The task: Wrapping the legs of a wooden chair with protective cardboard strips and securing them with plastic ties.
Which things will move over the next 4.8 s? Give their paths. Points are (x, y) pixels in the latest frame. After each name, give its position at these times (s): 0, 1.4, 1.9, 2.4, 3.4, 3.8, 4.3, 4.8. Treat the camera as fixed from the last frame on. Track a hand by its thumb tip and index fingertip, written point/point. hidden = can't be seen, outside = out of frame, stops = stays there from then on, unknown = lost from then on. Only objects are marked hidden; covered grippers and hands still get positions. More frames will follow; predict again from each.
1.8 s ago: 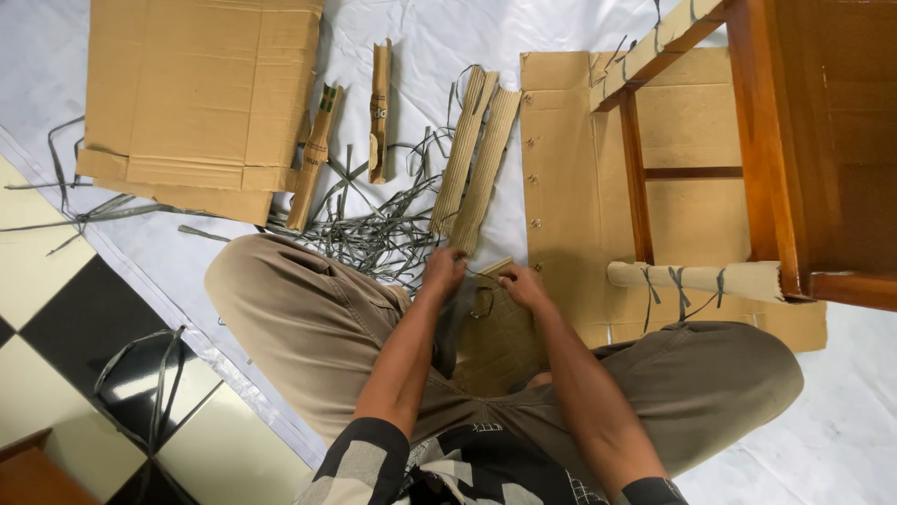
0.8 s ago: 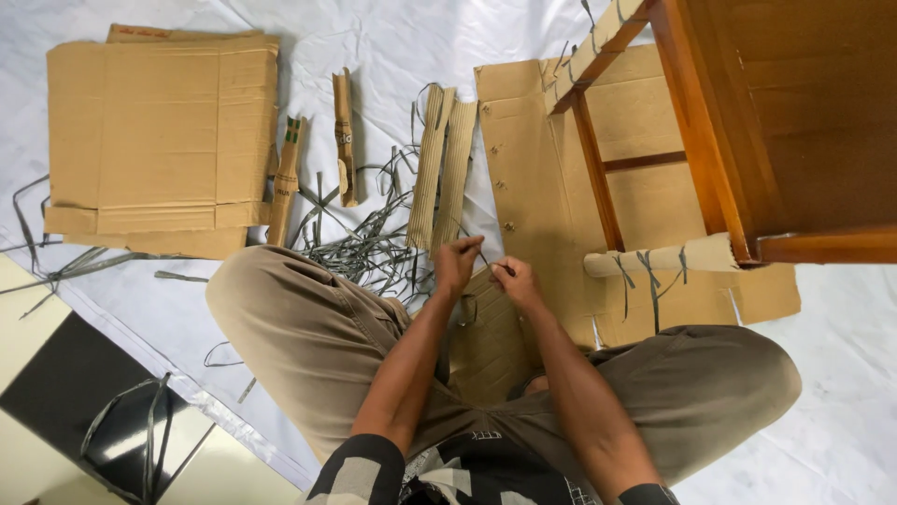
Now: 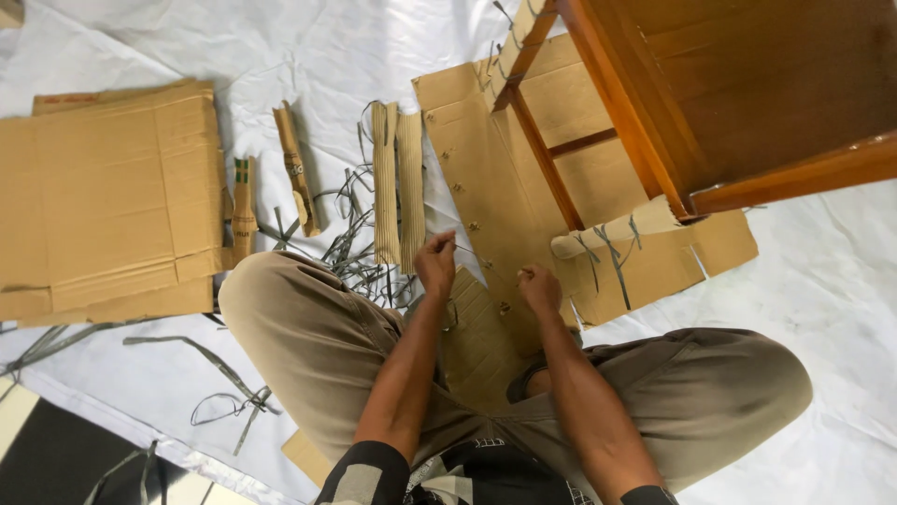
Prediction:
grey plastic tie: (479, 257) (550, 278) (571, 267) (573, 268) (556, 268) (558, 260) stops
left hand: (452, 244)/(453, 234) (520, 251)/(524, 245) (545, 260)/(549, 246) (556, 267)/(565, 249) (539, 263)/(537, 261) (545, 266)/(545, 266) stops
right hand: (523, 274)/(521, 270) (579, 312)/(578, 315) (605, 281)/(605, 282) (584, 269)/(577, 252) (576, 284)/(579, 290) (565, 273)/(562, 280) (551, 275)/(550, 276) (572, 262)/(573, 267)

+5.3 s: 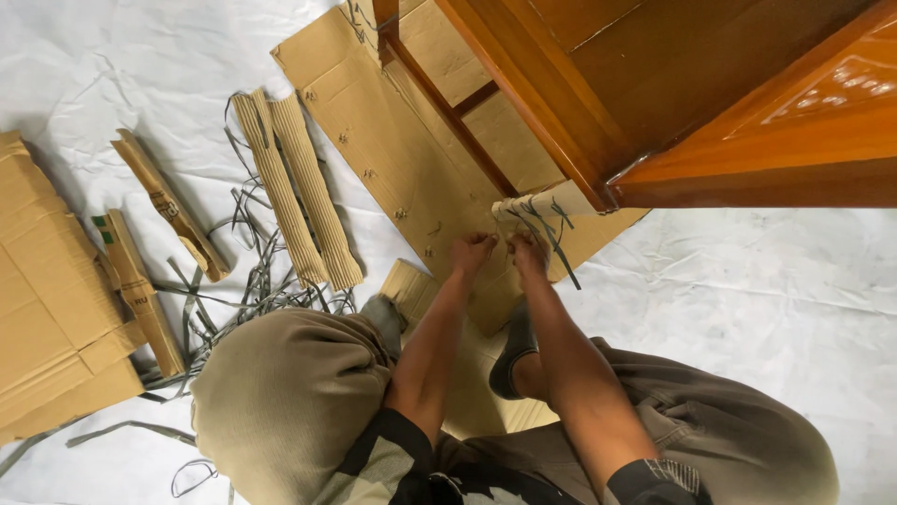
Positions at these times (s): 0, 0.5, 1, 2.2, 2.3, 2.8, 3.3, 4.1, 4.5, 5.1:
grey plastic tie: (503, 231) (495, 241) (498, 244) (495, 241) (495, 246) (500, 243) (503, 242) (502, 252) stops
left hand: (494, 241)/(491, 242) (494, 242)/(492, 243) (495, 249)/(494, 248) (488, 253)/(489, 246) (490, 253)/(489, 248) (500, 241)/(500, 245) (500, 238)/(502, 239) (502, 258)/(501, 254) (494, 257)/(492, 256) (487, 249)/(487, 251)
right hand: (510, 234)/(513, 237) (497, 255)/(498, 257) (501, 250)/(504, 250) (499, 250)/(496, 247) (498, 250)/(497, 249) (504, 251)/(499, 250) (503, 241)/(505, 248) (505, 264)/(502, 256) (508, 258)/(510, 263) (520, 257)/(519, 266)

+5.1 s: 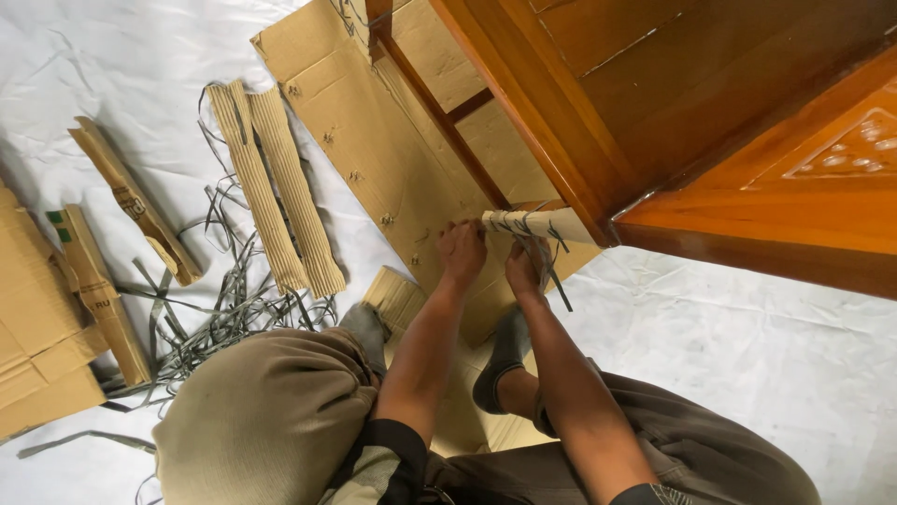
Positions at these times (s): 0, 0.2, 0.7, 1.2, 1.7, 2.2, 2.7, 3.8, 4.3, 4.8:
left hand: (481, 229)/(481, 232) (482, 232)/(480, 234) (488, 243)/(487, 243) (492, 245)/(495, 239) (499, 244)/(498, 243) (497, 247)/(497, 245) (498, 255)/(501, 250) (495, 248)/(498, 243) (500, 234)/(500, 237) (499, 233)/(499, 235)
right hand: (516, 239)/(514, 248) (518, 237)/(514, 246) (510, 240)/(513, 242) (508, 243)/(507, 246) (502, 246)/(500, 248) (510, 247)/(506, 245) (498, 235)/(502, 245) (504, 240)/(499, 236) (505, 238)/(503, 236) (508, 232)/(507, 239)

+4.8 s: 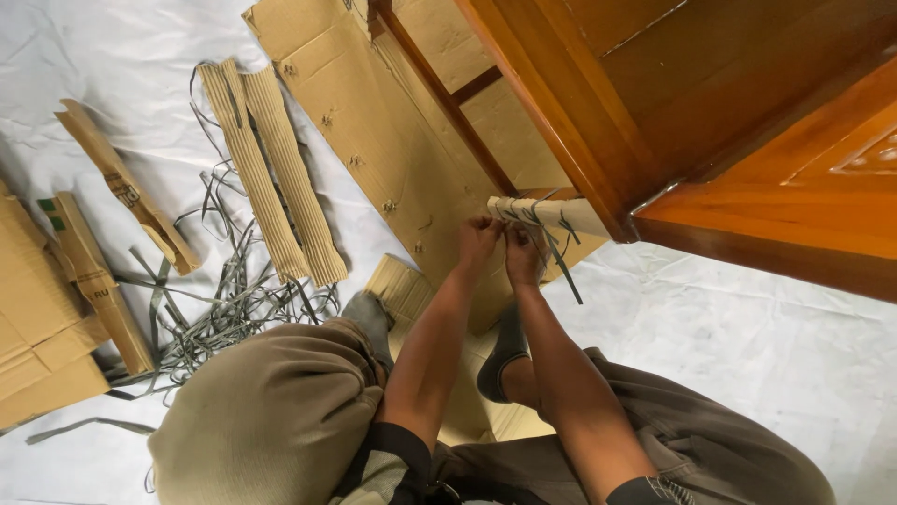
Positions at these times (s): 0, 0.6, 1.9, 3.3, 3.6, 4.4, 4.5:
wooden chair: (667, 101) (667, 101) (667, 101) (667, 101) (667, 101) (747, 43) (754, 19)
left hand: (500, 222)/(499, 225) (500, 222)/(500, 226) (491, 215)/(488, 215) (507, 217)/(507, 216) (501, 214)/(498, 211) outside outside
right hand: (509, 222)/(507, 229) (508, 226)/(504, 223) (509, 224)/(513, 226) (512, 227)/(511, 233) (525, 231)/(527, 234) (696, 173)/(824, 182) (721, 183)/(849, 188)

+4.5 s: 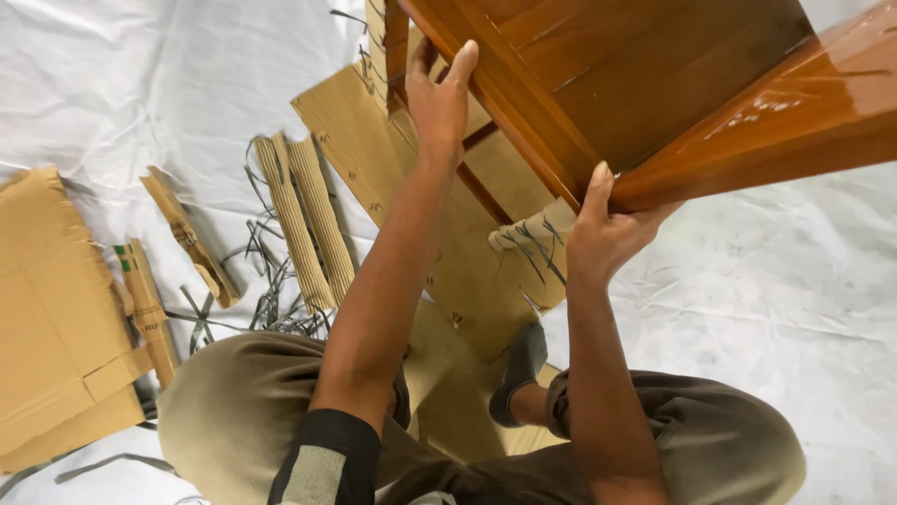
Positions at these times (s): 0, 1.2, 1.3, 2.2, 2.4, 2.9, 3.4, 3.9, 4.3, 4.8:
wooden chair: (631, 81) (613, 58) (602, 59) (580, 45) (560, 81) stops
flat cardboard sheet with staples: (469, 203) (489, 246) (486, 254) (459, 230) stops
corrugated cardboard strip: (321, 217) (321, 217) (321, 217) (321, 217) (321, 217) (321, 217) (321, 217) (321, 217) (330, 251) (284, 277)
left hand: (470, 50)/(433, 41) (516, 126)/(479, 119) (514, 142)/(471, 134) (446, 230)/(434, 217) (441, 245)/(433, 237) (418, 279)/(414, 274) (382, 322)/(383, 316) (333, 345)/(332, 339) (325, 358)/(321, 357) (317, 358)/(313, 356)
right hand: (605, 173)/(683, 165) (672, 181)/(739, 152) (673, 180)/(734, 149) (666, 216)/(724, 207) (565, 267)/(611, 251) (434, 306)/(442, 284) (390, 324)/(396, 305) (357, 338)/(359, 322) (354, 352)/(351, 334) (336, 351)/(321, 338)

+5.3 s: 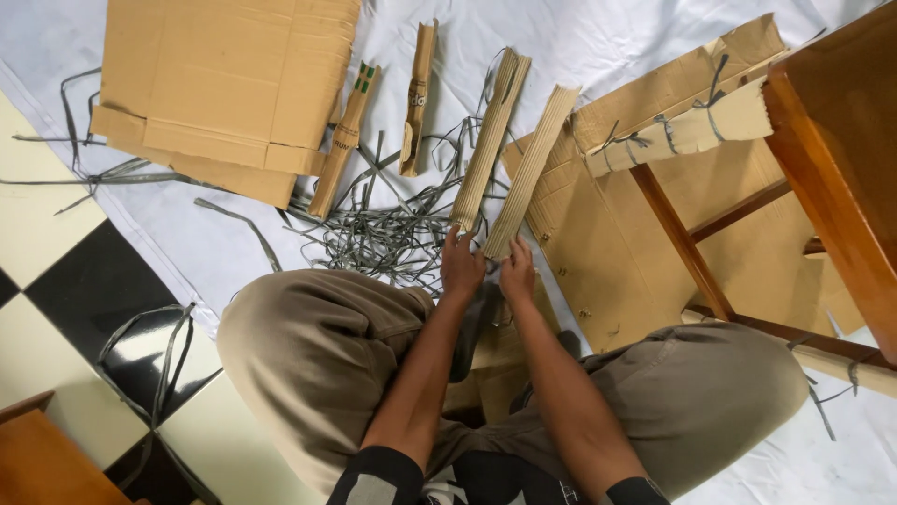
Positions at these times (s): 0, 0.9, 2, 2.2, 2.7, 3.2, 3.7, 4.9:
corrugated cardboard strip: (531, 173) (546, 200) stops
curled printed cardboard strip: (418, 98) (418, 98) (534, 171) (591, 221) (657, 287) (681, 297) (660, 308) (676, 292)
left hand: (476, 252)/(472, 232) (458, 200)/(454, 197) (504, 248)/(502, 228) (544, 295)/(547, 280) (608, 322)/(610, 304) (659, 267)/(684, 268) (639, 287)/(651, 283) (648, 261)/(663, 255)
right hand: (506, 259)/(508, 240) (507, 267)/(513, 249) (546, 236)/(555, 227) (580, 258)/(599, 250) (659, 352)/(675, 327) (704, 339)/(713, 318) (676, 351)/(680, 339) (704, 338)/(709, 326)

